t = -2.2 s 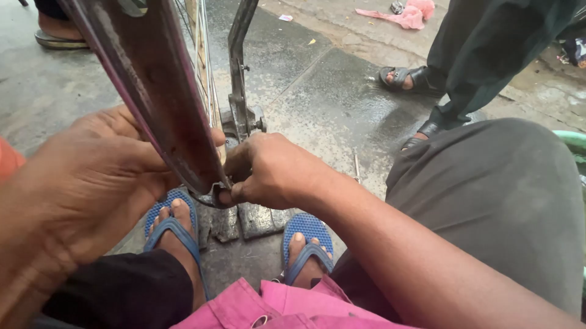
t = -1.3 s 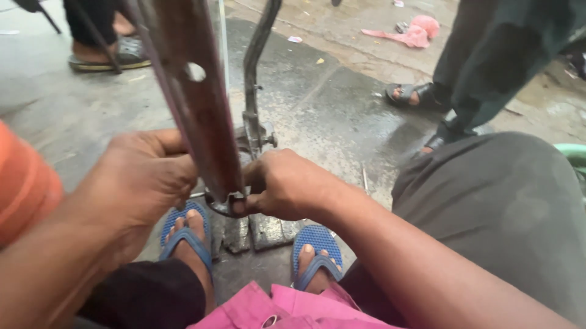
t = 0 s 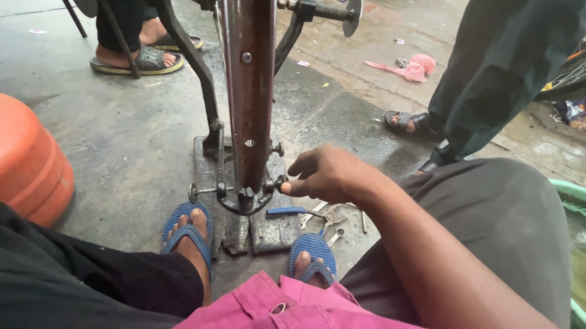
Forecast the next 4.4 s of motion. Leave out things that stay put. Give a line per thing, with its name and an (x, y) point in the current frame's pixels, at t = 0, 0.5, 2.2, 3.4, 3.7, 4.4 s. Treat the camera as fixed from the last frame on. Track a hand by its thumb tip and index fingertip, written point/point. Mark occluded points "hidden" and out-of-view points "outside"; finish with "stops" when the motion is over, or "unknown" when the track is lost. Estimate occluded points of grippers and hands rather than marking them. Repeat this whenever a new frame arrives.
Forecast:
right hand: (284, 190)/(296, 171) (287, 189)/(299, 169) (282, 298)/(276, 291) stops

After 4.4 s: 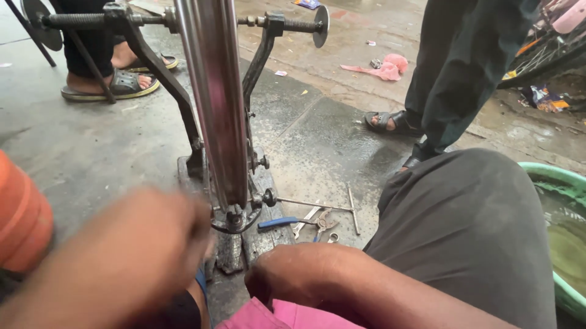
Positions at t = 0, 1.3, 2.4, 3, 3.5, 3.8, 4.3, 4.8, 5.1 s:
metal bicycle wheel without tire: (220, 101) (224, 103) (220, 102) (217, 106) (223, 106) (223, 106) (221, 105) (211, 107) (190, 113)
round silver spoke wrench: hidden hidden hidden hidden hidden hidden hidden (303, 160) (339, 118)
left hand: (207, 241)/(203, 224) (226, 145)/(181, 120) (228, 194)/(213, 192) (194, 35)/(179, 57) (217, 109)/(203, 117) (231, 199)/(223, 180) (231, 191)/(219, 181) (216, 137)/(219, 142) (224, 157)/(219, 155)
right hand: (270, 315)/(266, 308) (266, 313)/(264, 306) (268, 314)/(264, 306) (263, 312)/(260, 305) (267, 315)/(260, 304) (268, 314)/(262, 304) (270, 325)/(241, 309) (307, 147)/(295, 151) (335, 123)/(322, 104)

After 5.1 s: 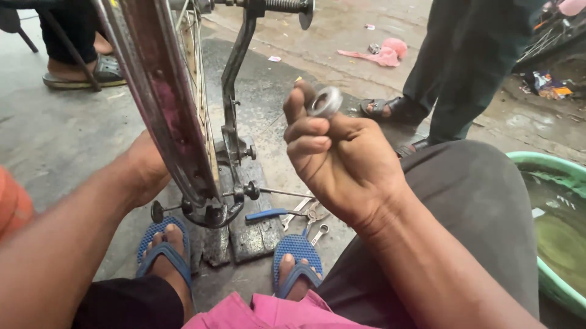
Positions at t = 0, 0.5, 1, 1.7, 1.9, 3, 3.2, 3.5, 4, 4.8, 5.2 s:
metal bicycle wheel without tire: (169, 101) (164, 111) (172, 114) (163, 124) (167, 123) (166, 111) (169, 112) (164, 111) (171, 116) (177, 117) (190, 114)
round silver spoke wrench: (324, 102) (328, 93) (292, 130) hidden hidden hidden hidden hidden hidden hidden hidden
left hand: (207, 147)/(203, 145) (205, 140)/(201, 138) (205, 136)/(207, 140) (187, 135)/(194, 138) (183, 133)/(192, 138) (204, 169)/(201, 162) (198, 164)/(196, 165) (196, 169)/(199, 170) (182, 154)/(192, 168) (193, 156)/(197, 171) (223, 148)/(216, 158)
right hand: (320, 108)/(305, 86) (321, 105)/(304, 66) (288, 141)/(271, 127) (209, 171)/(202, 166) (208, 167)/(203, 164) (200, 171)/(206, 167) (203, 172)/(213, 175) (211, 180)/(218, 180) (223, 215)/(219, 193) (218, 217)/(217, 200) (215, 217)/(210, 197)

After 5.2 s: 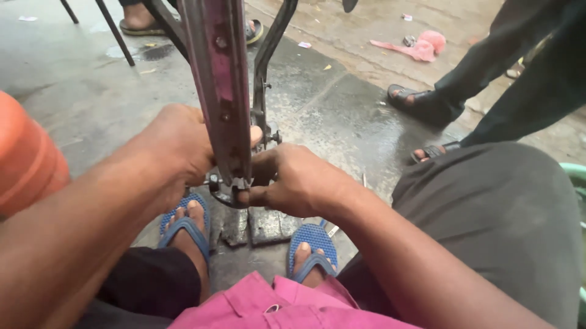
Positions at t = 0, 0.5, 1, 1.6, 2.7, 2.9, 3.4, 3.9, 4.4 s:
metal bicycle wheel without tire: (224, 91) (206, 84) (197, 81) (204, 89) (208, 86) (204, 85) (214, 86) (228, 91) (219, 81)
left hand: (255, 130)/(247, 140) (199, 123)/(212, 116) (165, 75)/(174, 71) (215, 155)/(224, 153) (228, 156)/(233, 164) (226, 157)/(230, 163) (226, 155)/(231, 162) (234, 166)/(242, 167) (184, 141)/(219, 162)
right hand: (242, 200)/(236, 179) (240, 195)/(242, 177) (241, 201)/(242, 183) (249, 204)/(248, 174) (247, 199)/(249, 173) (248, 201)/(251, 174) (249, 206)/(252, 175) (236, 173)/(241, 165) (206, 160)/(220, 165)

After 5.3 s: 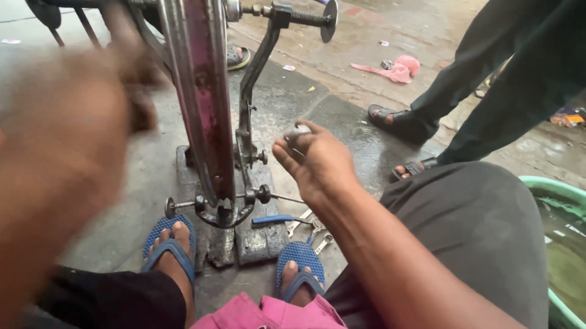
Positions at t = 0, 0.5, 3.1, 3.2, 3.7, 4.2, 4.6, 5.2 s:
metal bicycle wheel without tire: (205, 101) hidden hidden (232, 105) (232, 102) (232, 101) stops
round silver spoke wrench: (297, 138) (308, 141) (307, 141) (307, 140) (301, 142) stops
right hand: (296, 142)/(297, 123) (315, 137)/(307, 135) (312, 133)/(305, 142) (313, 133)/(306, 141) (307, 133)/(302, 142) stops

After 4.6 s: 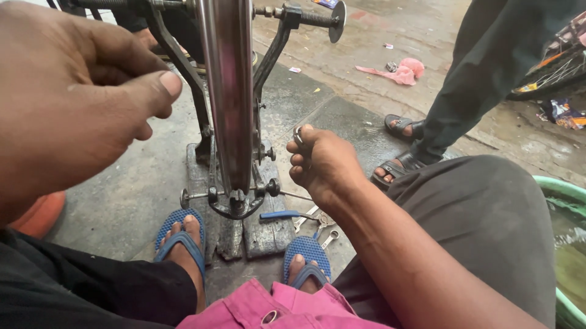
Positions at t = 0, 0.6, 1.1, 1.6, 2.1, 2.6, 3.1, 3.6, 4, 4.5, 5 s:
metal bicycle wheel without tire: (231, 96) (234, 93) (235, 93) (233, 97) (219, 98) (210, 104) (218, 109) (218, 105) (219, 105) (216, 111) (220, 110)
round silver spoke wrench: (299, 136) (298, 137) (299, 136) (297, 135) (302, 136) (293, 134) (320, 95) (317, 96) (322, 93) (333, 84) (287, 143)
left hand: (166, 80)/(157, 78) (144, 43)/(140, 41) (229, 179)/(223, 154) (214, 96)/(211, 111) (227, 128)/(237, 123) (228, 119)/(235, 126) (232, 126)/(236, 129) (233, 108)/(240, 124) (233, 108)/(241, 121) (236, 110)/(241, 121) (234, 112)/(239, 125)
right hand: (304, 128)/(299, 137) (303, 128)/(298, 136) (303, 129)/(298, 137) (303, 127)/(297, 136) (307, 127)/(302, 136) (299, 129)/(288, 124) (320, 95)/(300, 77) (313, 103)/(296, 79) (315, 103)/(300, 74) (328, 103)/(305, 55) (297, 126)/(286, 129)

